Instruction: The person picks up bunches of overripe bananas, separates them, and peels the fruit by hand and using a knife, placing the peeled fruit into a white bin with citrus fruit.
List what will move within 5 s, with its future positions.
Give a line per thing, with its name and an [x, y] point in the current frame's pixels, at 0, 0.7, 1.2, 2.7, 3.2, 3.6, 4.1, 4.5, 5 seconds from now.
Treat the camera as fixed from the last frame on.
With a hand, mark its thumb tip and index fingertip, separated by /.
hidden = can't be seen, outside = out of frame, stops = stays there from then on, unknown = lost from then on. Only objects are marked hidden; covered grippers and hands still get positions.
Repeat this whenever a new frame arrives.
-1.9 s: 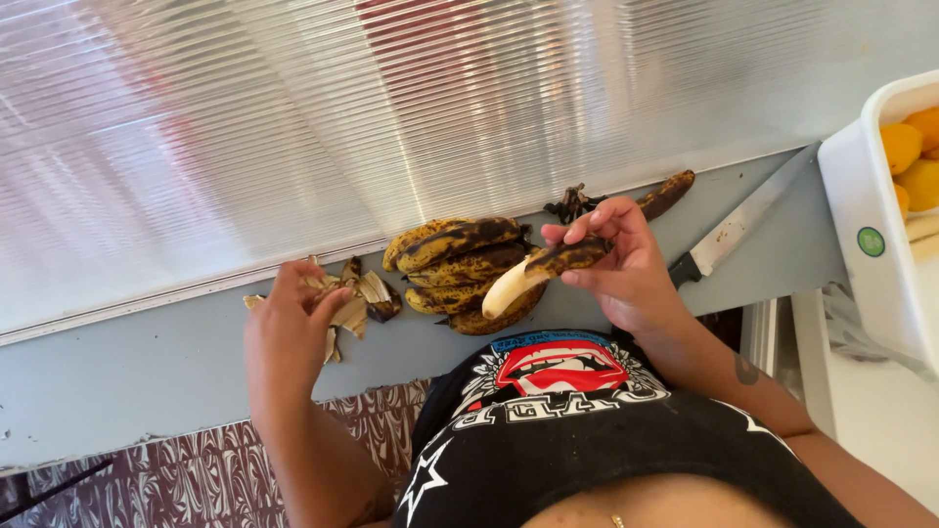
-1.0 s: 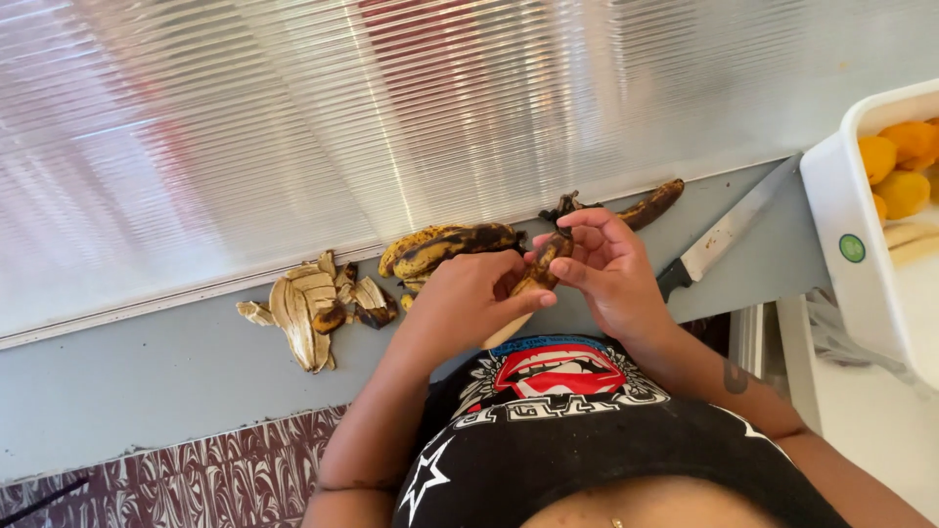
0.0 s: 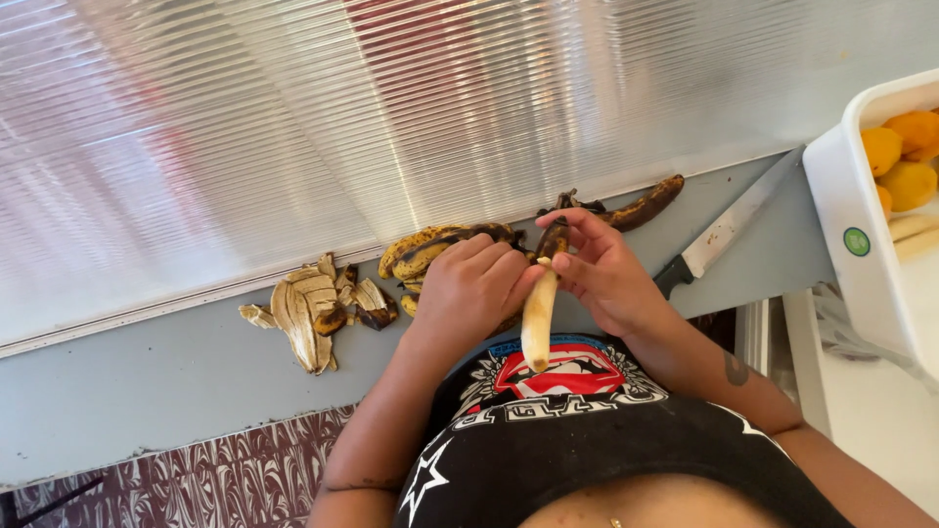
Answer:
small overripe banana: [541, 298] [531, 260] [537, 267] [559, 262] [543, 282] [544, 277] [544, 293] [539, 300] [530, 294]
left hand: [540, 267]/[519, 276] [534, 266]/[520, 237] [525, 254]/[525, 238] [333, 290]/[334, 278] [549, 261]/[505, 268] [510, 245]/[498, 256] [492, 263]/[493, 306] [482, 255]/[492, 318] [418, 250]/[435, 290]
right hand: [554, 257]/[544, 219] [560, 253]/[560, 214] [563, 246]/[576, 207] [547, 255]/[549, 212] [545, 264]/[543, 239] [546, 246]/[525, 238] [537, 283]/[514, 280] [538, 316]/[516, 309] [545, 286]/[517, 302]

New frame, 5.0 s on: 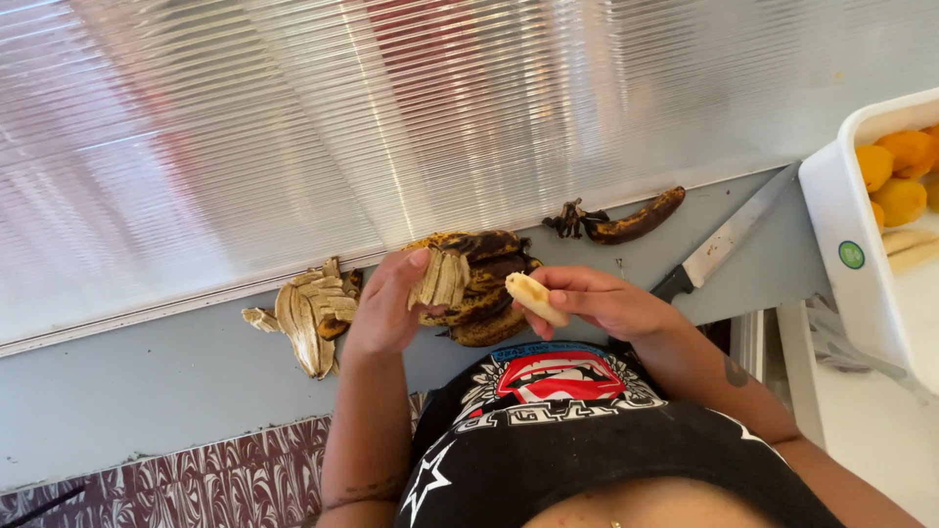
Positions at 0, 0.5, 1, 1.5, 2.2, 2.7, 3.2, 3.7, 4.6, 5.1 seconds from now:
small overripe banana: [536, 299] [548, 264] [596, 259] outside [920, 286] stops
dark brown overripe banana: [640, 221] [640, 221] [640, 221] [640, 221] [640, 221] [618, 250] [614, 294] [615, 330] [632, 221] [571, 256]
left hand: [427, 253]/[442, 293] [412, 280]/[380, 275] [558, 324]/[527, 233] [475, 273]/[457, 231] [437, 265]/[408, 222] [570, 306]/[560, 248] [594, 301]/[567, 294] [604, 357]/[584, 352] [360, 303]/[343, 300] [487, 249]/[478, 216]
right hand: [550, 292]/[522, 307] [549, 264]/[546, 244] [593, 260]/[612, 239] outside [718, 237]/[740, 227] [609, 260]/[601, 234] [604, 295]/[605, 283] [624, 364]/[592, 313] [649, 230]/[629, 199] [571, 283]/[564, 250]

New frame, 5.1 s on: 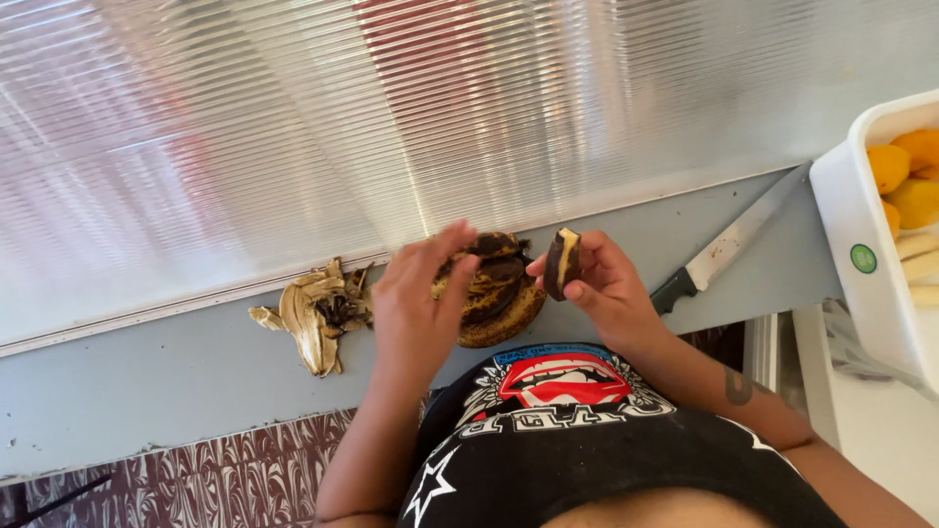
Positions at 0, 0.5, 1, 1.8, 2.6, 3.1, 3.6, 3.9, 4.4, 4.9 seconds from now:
dark brown overripe banana: [563, 263] [548, 267] [546, 274] [569, 262] [560, 250] [575, 239] [547, 250] [535, 256] [563, 252] [544, 254]
left hand: [477, 255]/[469, 223] [533, 264]/[532, 245] [513, 257]/[523, 246] [510, 248]/[509, 262] [444, 264]/[447, 272] [366, 302]/[362, 299] [523, 291]/[488, 248] [517, 269]/[515, 264] [373, 309]/[366, 300] [506, 295]/[484, 261]
right hand: [563, 289]/[558, 256] [546, 293]/[546, 270] [568, 270]/[538, 259] [569, 270]/[556, 230] [581, 244]/[539, 260] [552, 293]/[546, 259] [525, 307]/[530, 266] [528, 312]/[521, 257] [558, 293]/[549, 242] [510, 316]/[527, 247]

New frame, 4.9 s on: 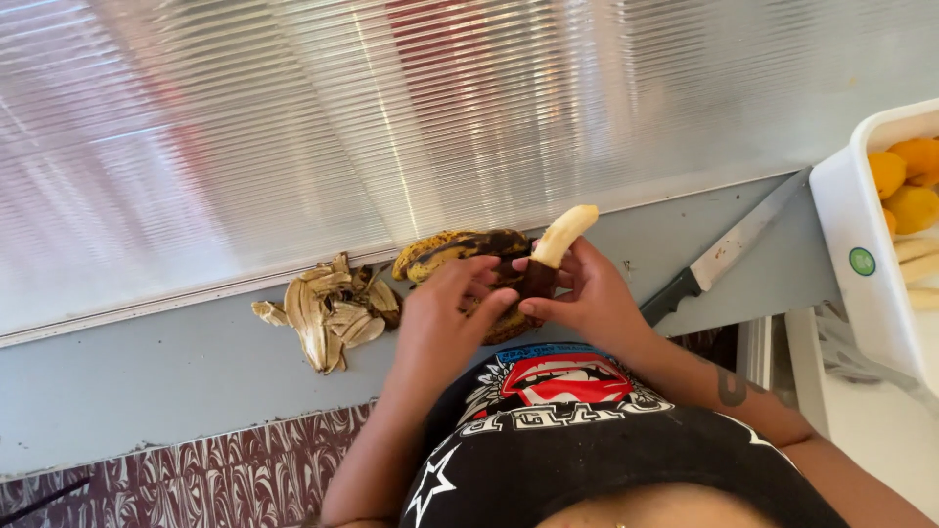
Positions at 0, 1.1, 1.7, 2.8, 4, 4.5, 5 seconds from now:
dark brown overripe banana: [553, 252] [563, 253] [563, 255] [572, 247] [570, 256] [575, 240] [590, 241]
left hand: [516, 293]/[493, 258] [540, 269]/[536, 264] [531, 271]/[520, 257] [522, 274]/[512, 280] [557, 304]/[531, 271] [524, 273]/[518, 277] [517, 278]/[504, 282]
right hand: [518, 314]/[534, 246] [528, 304]/[553, 264] [544, 294]/[536, 236] [554, 287]/[549, 238] [550, 284]/[558, 250] [579, 253]/[551, 216] [557, 272]/[568, 237]

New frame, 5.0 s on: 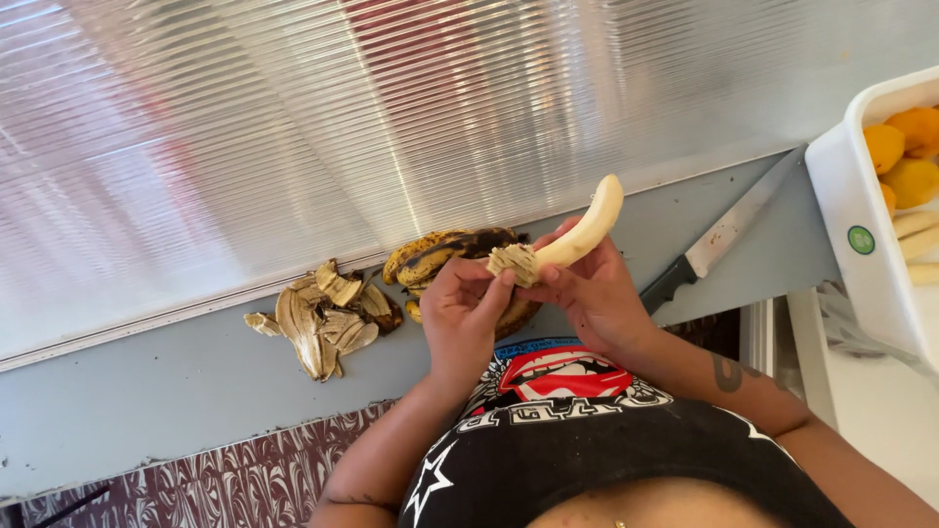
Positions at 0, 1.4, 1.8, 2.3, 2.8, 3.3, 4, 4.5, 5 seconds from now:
dark brown overripe banana: [580, 235] [599, 253] [592, 245] [704, 238] outside outside outside hidden hidden
bunch of spotted bananas: [448, 261] [448, 261] [448, 261] [448, 261] [448, 261] [448, 261] [502, 292] [495, 296] [499, 279]
yellow brown-spotted banana: hidden hidden hidden hidden hidden hidden [485, 267] [475, 271] [344, 307]
left hand: [506, 277]/[493, 281] [427, 273]/[421, 271] [364, 287]/[354, 284] [364, 277]/[346, 255] [442, 248]/[420, 216] [426, 268]/[397, 233] [498, 281]/[464, 263] [479, 280]/[470, 275] [279, 296]/[343, 230]
right hand: [547, 268]/[557, 231] [579, 275]/[595, 232] [570, 270]/[585, 231] [679, 262]/[706, 207] outside outside [527, 316]/[544, 243] [483, 323]/[487, 247] [492, 291]/[513, 215]

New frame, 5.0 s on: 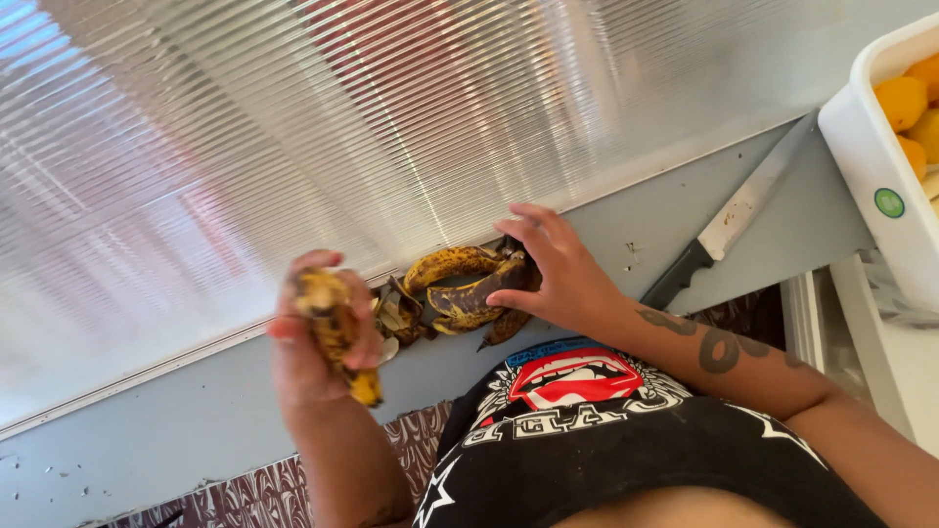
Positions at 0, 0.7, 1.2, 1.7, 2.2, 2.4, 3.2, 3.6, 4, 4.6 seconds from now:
bunch of spotted bananas: [472, 290] [430, 292] stops
yellow brown-spotted banana: [335, 331] [532, 280] [530, 266] [549, 250] [552, 238] [572, 225] [598, 209] [547, 253] [548, 254] [557, 279]
long strip of banana peel: hidden hidden hidden hidden [557, 253] [580, 279] [352, 347] [348, 384] stops
left hand: [269, 328]/[328, 258] [522, 268]/[481, 228] [505, 251]/[481, 243] [533, 246]/[459, 195] [554, 258]/[557, 274] [565, 306]/[575, 305] [336, 325]/[308, 307] [548, 294]/[496, 285] [559, 273]/[535, 292] [543, 285]/[536, 307]
right hand: [485, 300]/[497, 223] [516, 301]/[525, 278] [557, 279]/[522, 263] [573, 257]/[549, 239] [579, 251]/[554, 235] [604, 222]/[554, 232] [623, 189]/[574, 184] [563, 244]/[541, 233] [564, 256]/[548, 237] [571, 244]/[540, 244]

